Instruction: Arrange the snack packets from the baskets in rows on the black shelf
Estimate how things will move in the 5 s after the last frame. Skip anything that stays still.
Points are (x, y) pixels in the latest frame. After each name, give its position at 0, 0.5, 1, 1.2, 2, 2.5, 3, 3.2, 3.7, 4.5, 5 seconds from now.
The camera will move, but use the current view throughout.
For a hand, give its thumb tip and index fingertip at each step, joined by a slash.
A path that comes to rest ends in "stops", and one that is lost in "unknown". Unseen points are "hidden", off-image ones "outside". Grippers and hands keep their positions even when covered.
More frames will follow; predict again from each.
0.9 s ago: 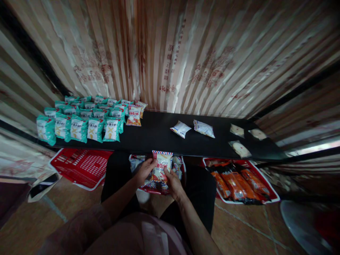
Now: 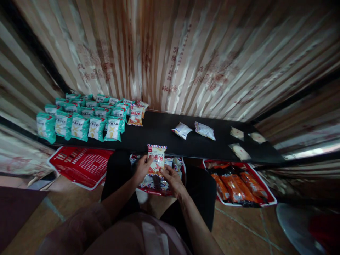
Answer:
cream and orange snack packet with striped edges: (156, 161) (153, 156) (148, 150) (147, 148) (144, 136) (142, 129) (140, 123) (137, 121) (136, 119) stops
left hand: (154, 156)/(153, 160) (150, 155)/(150, 155) (145, 156)/(144, 149) (142, 153)/(142, 146) (137, 142)/(137, 137) (135, 138)/(134, 131) (137, 137)/(137, 127) (136, 135)/(135, 125) (135, 132)/(134, 124) stops
right hand: (161, 170)/(159, 165) (156, 164)/(155, 161) (150, 158)/(150, 155) (148, 154)/(148, 153) (142, 141)/(144, 143) (141, 135)/(142, 137) (140, 128)/(140, 128) (138, 126)/(138, 126) (136, 125)/(136, 125) (142, 116)/(143, 116) unknown

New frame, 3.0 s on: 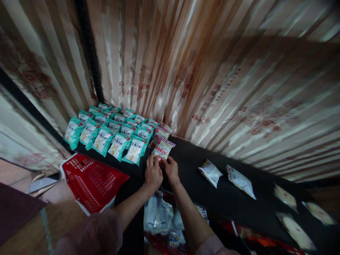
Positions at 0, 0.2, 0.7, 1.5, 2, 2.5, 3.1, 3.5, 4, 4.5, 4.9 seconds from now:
cream and orange snack packet with striped edges: (163, 150) (160, 147) (158, 145) (158, 143) (157, 143) (157, 145) (157, 144) (157, 144) (156, 144) (155, 146) (155, 146)
left hand: (157, 168)/(160, 156) (157, 165)/(158, 153) (156, 161)/(158, 151) (157, 159)/(156, 149) (157, 158)/(157, 149) (157, 158)/(157, 149) (156, 157)/(157, 149) (157, 158)/(157, 149) (160, 164)/(163, 156) (169, 192)/(174, 186) (175, 224)/(181, 218)
right hand: (162, 158)/(162, 157) (160, 155)/(160, 154) (159, 152)/(158, 152) (167, 144)/(166, 143) unknown

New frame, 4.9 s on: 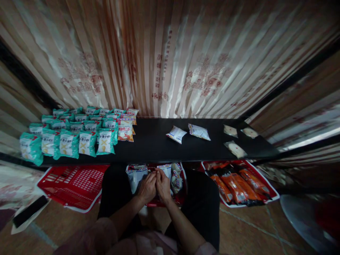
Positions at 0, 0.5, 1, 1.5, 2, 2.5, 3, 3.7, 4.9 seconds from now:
cream and orange snack packet with striped edges: (177, 181) (177, 178) (178, 177) (178, 178) (171, 180) (166, 183) (163, 185) (158, 176) (150, 167)
left hand: (155, 181)/(160, 176) (167, 188)/(171, 186) (165, 191)/(169, 187) (167, 183)/(168, 176) (165, 183)/(163, 172) (166, 186)/(165, 178) (162, 188)/(162, 181) (157, 176)/(155, 173) unknown
right hand: (158, 172)/(154, 169) (178, 183)/(182, 178) (180, 183)/(180, 178) (182, 183)/(183, 177) (179, 179)/(179, 174) (173, 176)/(173, 174) (172, 172)/(171, 175) (168, 172)/(163, 172) (154, 173)/(154, 170)

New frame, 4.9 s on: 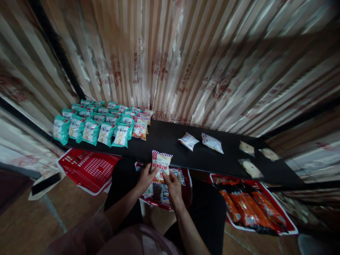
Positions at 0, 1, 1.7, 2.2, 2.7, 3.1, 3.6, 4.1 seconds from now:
cream and orange snack packet with striped edges: (160, 166) (150, 153) (147, 143) (145, 138) (141, 135) (140, 134) stops
right hand: (164, 173)/(163, 170) (153, 157)/(152, 157) (148, 147)/(148, 147) (146, 143)/(147, 142) (142, 141)/(143, 139) (141, 140)/(140, 139) (141, 140)/(145, 134) (141, 140)/(145, 134)

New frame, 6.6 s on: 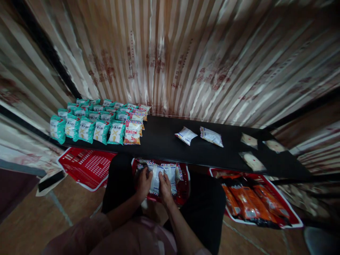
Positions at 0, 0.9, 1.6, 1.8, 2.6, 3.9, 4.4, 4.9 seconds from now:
cream and orange snack packet with striped edges: (155, 178) (155, 179) (156, 171) (155, 171) (159, 170) (159, 173) (157, 171) (155, 167)
left hand: (151, 172)/(150, 168) (151, 171)/(151, 172) (149, 164)/(150, 166) (149, 163)/(150, 164) (150, 162)/(152, 163) (152, 164)/(155, 165) (156, 164)/(155, 164) (153, 160)/(153, 161)
right hand: (161, 173)/(158, 172) (162, 173)/(160, 174) (163, 176)/(158, 174) (162, 177)/(158, 173) (162, 178)/(161, 172) (157, 182)/(162, 172) (157, 185)/(158, 172) (152, 189)/(150, 175)

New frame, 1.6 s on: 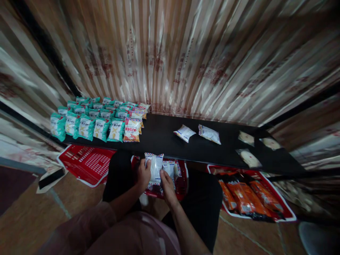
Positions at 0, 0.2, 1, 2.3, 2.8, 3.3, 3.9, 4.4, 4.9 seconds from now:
cream and orange snack packet with striped edges: (155, 167) (154, 166) (157, 166) (158, 169) (156, 167) (154, 163) (153, 164) (155, 161) (159, 151)
left hand: (148, 161)/(149, 163) (148, 159)/(149, 160) (149, 158)/(151, 159) (151, 160)/(154, 161) (155, 160)/(154, 160) (152, 156)/(152, 157) (151, 153)/(153, 157) (153, 150)/(155, 155) (157, 152)/(156, 151)
right hand: (161, 171)/(157, 170) (161, 173)/(157, 169) (161, 173)/(159, 168) (156, 178)/(160, 168) (155, 180)/(156, 168) (150, 184)/(149, 170) (159, 169)/(160, 164) (157, 165)/(157, 163) (161, 155)/(162, 153)

